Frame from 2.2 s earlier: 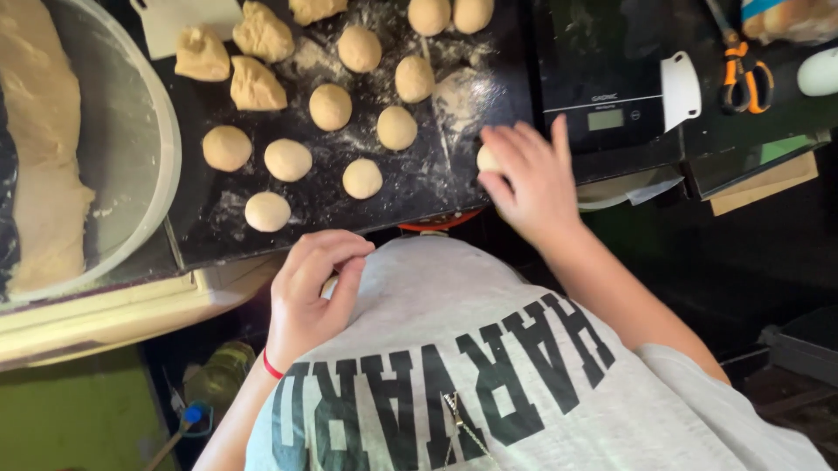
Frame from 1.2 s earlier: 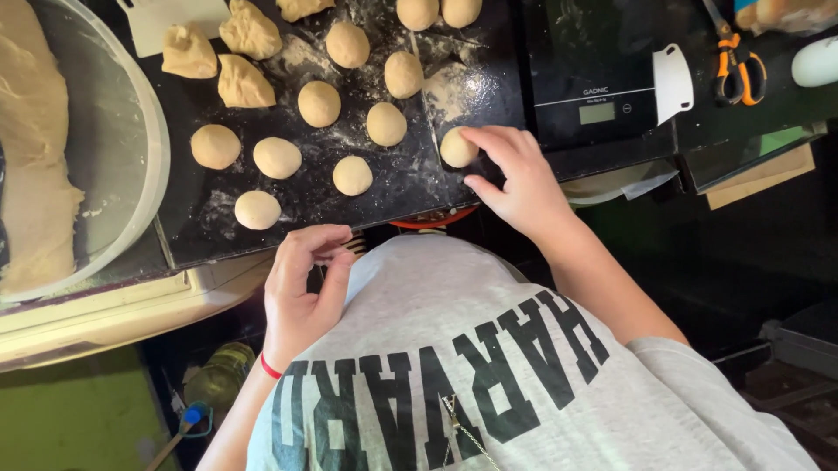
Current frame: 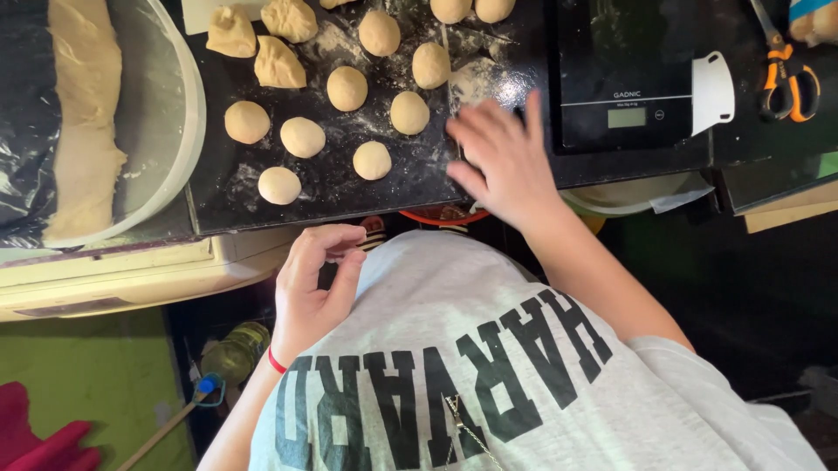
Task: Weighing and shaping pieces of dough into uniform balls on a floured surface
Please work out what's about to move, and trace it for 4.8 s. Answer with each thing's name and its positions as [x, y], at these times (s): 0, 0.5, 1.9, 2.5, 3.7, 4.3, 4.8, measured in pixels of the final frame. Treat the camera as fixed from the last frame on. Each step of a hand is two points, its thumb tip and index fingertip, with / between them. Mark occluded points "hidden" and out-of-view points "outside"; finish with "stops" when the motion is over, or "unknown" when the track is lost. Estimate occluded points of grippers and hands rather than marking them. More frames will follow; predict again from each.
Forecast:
smooth round dough ball: hidden hidden [509, 158] [434, 164] stops
dough piece shaped into a ball: hidden hidden hidden hidden outside [397, 102] [393, 101]
left hand: [357, 250]/[358, 231] [350, 262]/[358, 252] [368, 275]/[379, 269] [354, 286]/[360, 277] [313, 250]/[318, 237] [389, 104]/[383, 95] [369, 97]/[379, 79]
right hand: [441, 161]/[446, 123] [444, 170]/[448, 136] [507, 184]/[508, 136] [457, 180]/[438, 139] outside [430, 79]/[414, 64] [420, 121]/[410, 97]

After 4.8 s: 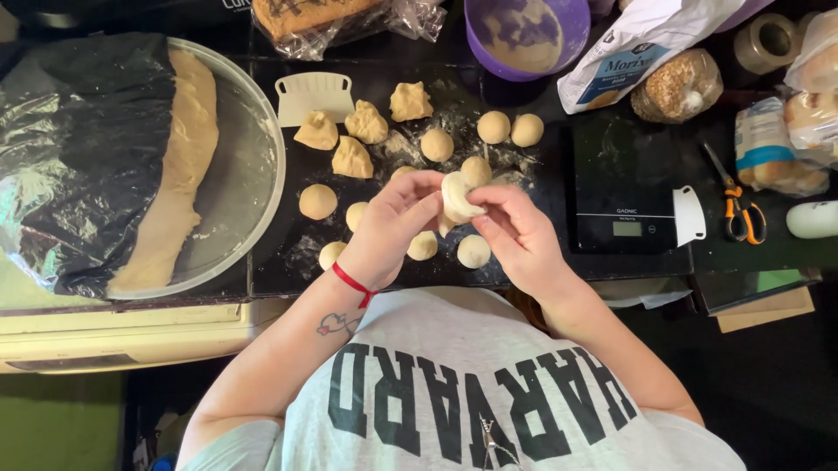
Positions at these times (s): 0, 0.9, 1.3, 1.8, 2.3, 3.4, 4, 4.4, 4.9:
dough piece shaped into a ball: [458, 199] [445, 213] [452, 220] [464, 226] [493, 212] [485, 244] [489, 234] [471, 246] [466, 243]
left hand: [441, 195]/[446, 181] [451, 197]/[458, 191] [451, 209]/[467, 192] [463, 218]/[473, 195] [482, 216]/[474, 198] [473, 226]/[488, 205] [511, 248]/[492, 215] [467, 236]/[483, 206] [456, 219]/[475, 219]
right hand: [480, 217]/[473, 198] [447, 234]/[462, 205] [454, 253]/[474, 217] [473, 246]/[481, 208] [507, 230]/[503, 200] [485, 268]/[491, 237] [504, 248]/[499, 232] [474, 276]/[483, 244] [478, 274]/[487, 245]

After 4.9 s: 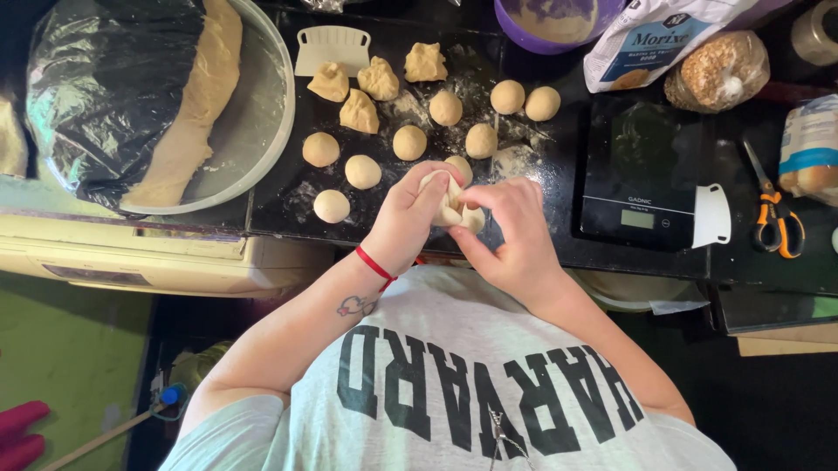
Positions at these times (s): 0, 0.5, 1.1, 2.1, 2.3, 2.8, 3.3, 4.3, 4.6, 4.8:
dough piece shaped into a ball: [444, 198] [445, 198] [454, 205] [509, 226] [506, 243] [584, 211] [622, 193] [633, 186] [627, 154] [649, 175]
left hand: [440, 175]/[461, 178] [446, 167]/[465, 178] [456, 169]/[486, 183] [520, 248]/[553, 158] [538, 226]/[564, 234] [455, 201]/[446, 136] [443, 210]/[413, 178] [461, 203]/[430, 169] stops
right hand: [448, 227]/[461, 197] [455, 214]/[466, 190] [465, 215]/[472, 193] [516, 237]/[494, 220] [525, 233]/[491, 238] [580, 227]/[603, 193] [597, 205]/[603, 174] [617, 197]/[620, 170] [588, 155]/[610, 114] [631, 185]/[645, 153]

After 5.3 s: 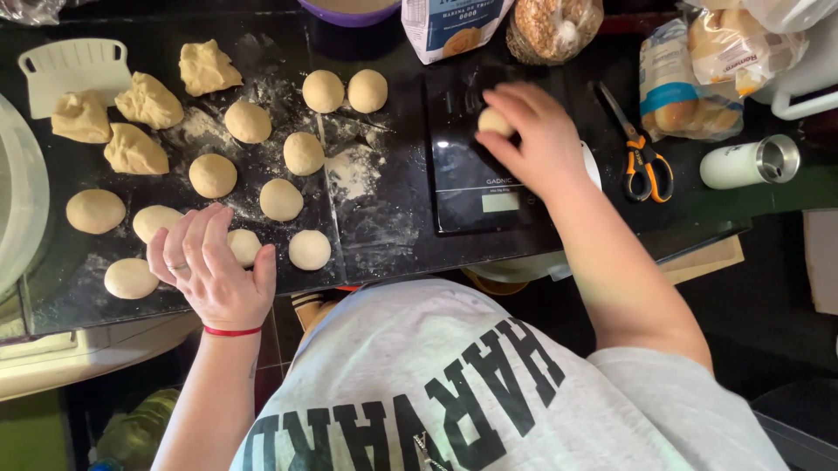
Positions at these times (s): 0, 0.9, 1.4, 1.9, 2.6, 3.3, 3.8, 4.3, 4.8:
dough piece shaped into a ball: [495, 124] [469, 99] [460, 121] [450, 144] [483, 184] [483, 202] [482, 214] [488, 210] [518, 179]
right hand: [479, 135]/[484, 94] [472, 91]/[460, 64] [429, 113]/[425, 74] [414, 148]/[406, 115] [475, 188]/[462, 164] [441, 240]/[430, 214] [484, 224]/[468, 203] [501, 231]/[505, 206] [551, 180]/[543, 158]

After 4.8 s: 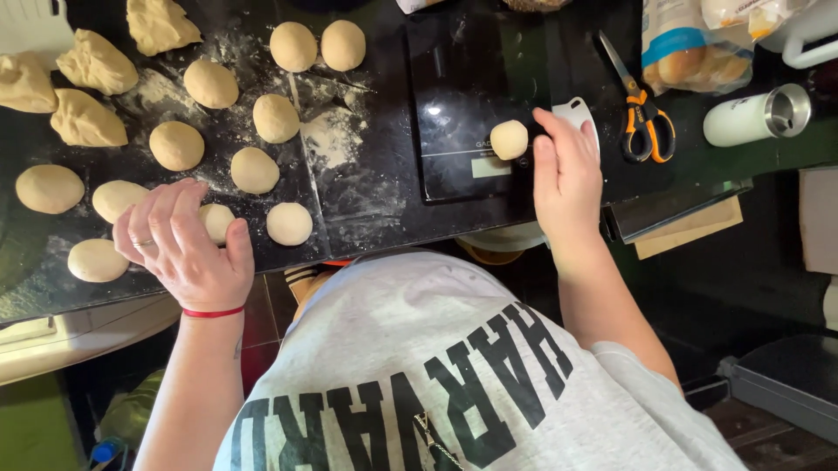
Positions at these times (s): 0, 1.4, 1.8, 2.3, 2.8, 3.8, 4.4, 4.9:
dough piece shaped into a ball: [509, 140] hidden [483, 165] [471, 161] [464, 153] [383, 217] hidden hidden
left hand: [233, 226]/[201, 186] [232, 228]/[199, 188] [226, 228]/[194, 187] [223, 228]/[191, 188] [223, 228]/[191, 188] [250, 247]/[216, 193] [123, 354]/[104, 276] [41, 382]/[49, 301]
right hand: [545, 140]/[536, 117] [431, 148]/[425, 109] [464, 176]/[458, 147] [457, 180]/[454, 143] [445, 175]/[462, 134] [402, 227]/[386, 194] [321, 220]/[325, 169] [305, 225]/[311, 179]

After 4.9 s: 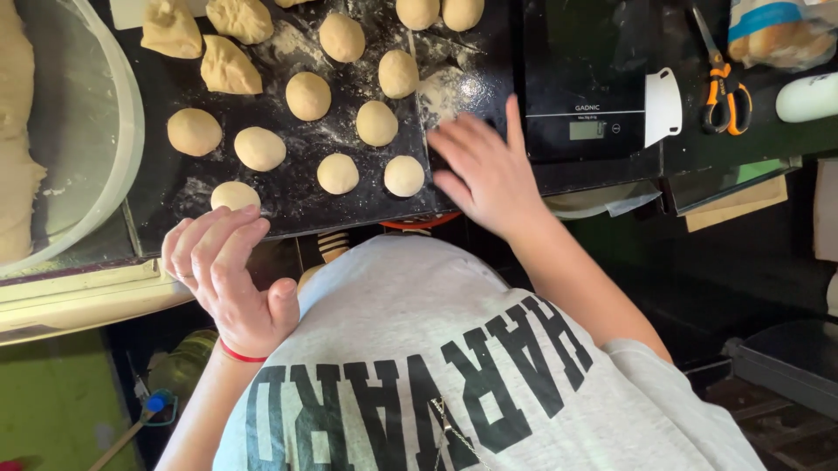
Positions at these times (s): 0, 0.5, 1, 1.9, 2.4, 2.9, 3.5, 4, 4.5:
dough piece shaped into a ball: hidden [496, 158] [489, 160] [472, 159] [399, 182] stops
lumpy dough piece: [240, 17] [240, 17] [240, 17] [240, 17] [240, 17] [243, 16] [313, 66] [334, 122] [329, 111]
left hand: [280, 288]/[261, 224] [261, 277]/[239, 214] [252, 292]/[232, 226] [269, 296]/[252, 228] [249, 185]/[224, 172] [264, 33]/[242, 20] [273, 41]/[281, 35] [326, 108]/[324, 96] [293, 76]/[314, 79]
right hand: [431, 176]/[429, 135] [520, 165]/[530, 124] [495, 182]/[495, 146] [467, 183]/[471, 145] [501, 173]/[510, 135] [525, 207]/[526, 181] [398, 133]/[395, 85] [372, 104]/[359, 90] [355, 105]/[337, 83]

